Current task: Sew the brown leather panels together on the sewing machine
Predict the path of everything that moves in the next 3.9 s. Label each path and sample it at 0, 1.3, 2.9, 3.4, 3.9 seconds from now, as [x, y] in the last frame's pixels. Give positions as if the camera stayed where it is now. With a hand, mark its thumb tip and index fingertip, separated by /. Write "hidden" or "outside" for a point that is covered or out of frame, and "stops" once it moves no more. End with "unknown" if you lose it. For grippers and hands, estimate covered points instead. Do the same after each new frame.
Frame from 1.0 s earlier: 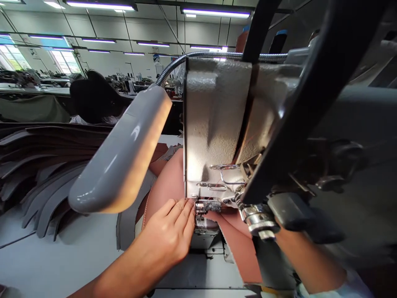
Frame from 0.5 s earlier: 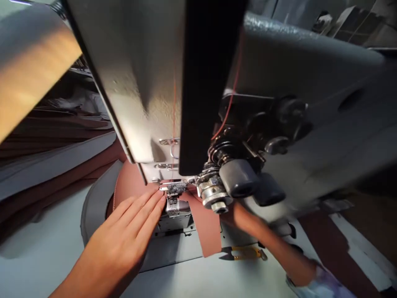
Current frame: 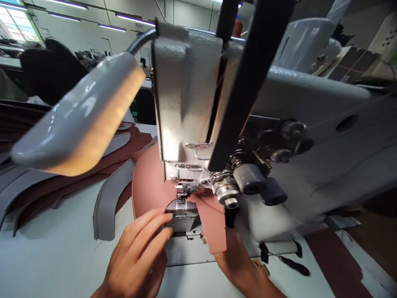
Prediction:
brown leather panel assembly: [177, 195] [168, 198] [167, 194] [168, 194] [173, 194]
left hand: [156, 243]/[172, 234] [156, 227]/[174, 209] [152, 221]/[175, 206] [152, 222]/[175, 205] [150, 225]/[175, 205]
right hand: [213, 234]/[205, 237] [189, 216]/[180, 207] [199, 237]/[201, 223] [225, 225]/[212, 219] [225, 222]/[213, 218]

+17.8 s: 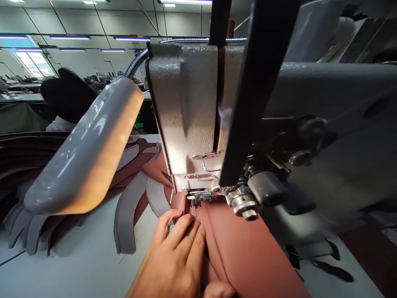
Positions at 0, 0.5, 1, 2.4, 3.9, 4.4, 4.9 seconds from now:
brown leather panel assembly: [233, 244] [234, 247] [225, 243] [210, 233] [214, 235] [216, 231] [214, 228]
left hand: [233, 288]/[210, 232] [219, 264]/[209, 238] [214, 252]/[209, 232] [181, 238]/[191, 215] [184, 237]/[195, 222] [188, 229]/[193, 220] [184, 230]/[196, 220]

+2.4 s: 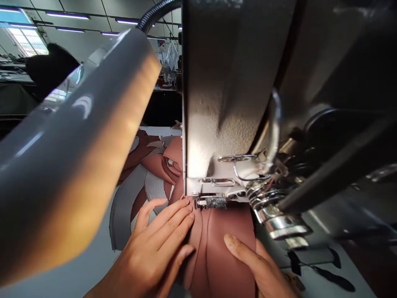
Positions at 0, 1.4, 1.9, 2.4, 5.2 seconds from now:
brown leather panel assembly: [217, 240] [222, 243] [225, 240] [224, 236] [221, 217]
left hand: [186, 245]/[199, 220] [190, 246]/[201, 226] [193, 235]/[199, 225] [189, 236]/[203, 225] [177, 221]/[193, 219]
right hand: [227, 239]/[219, 234] [247, 206]/[238, 209] unknown

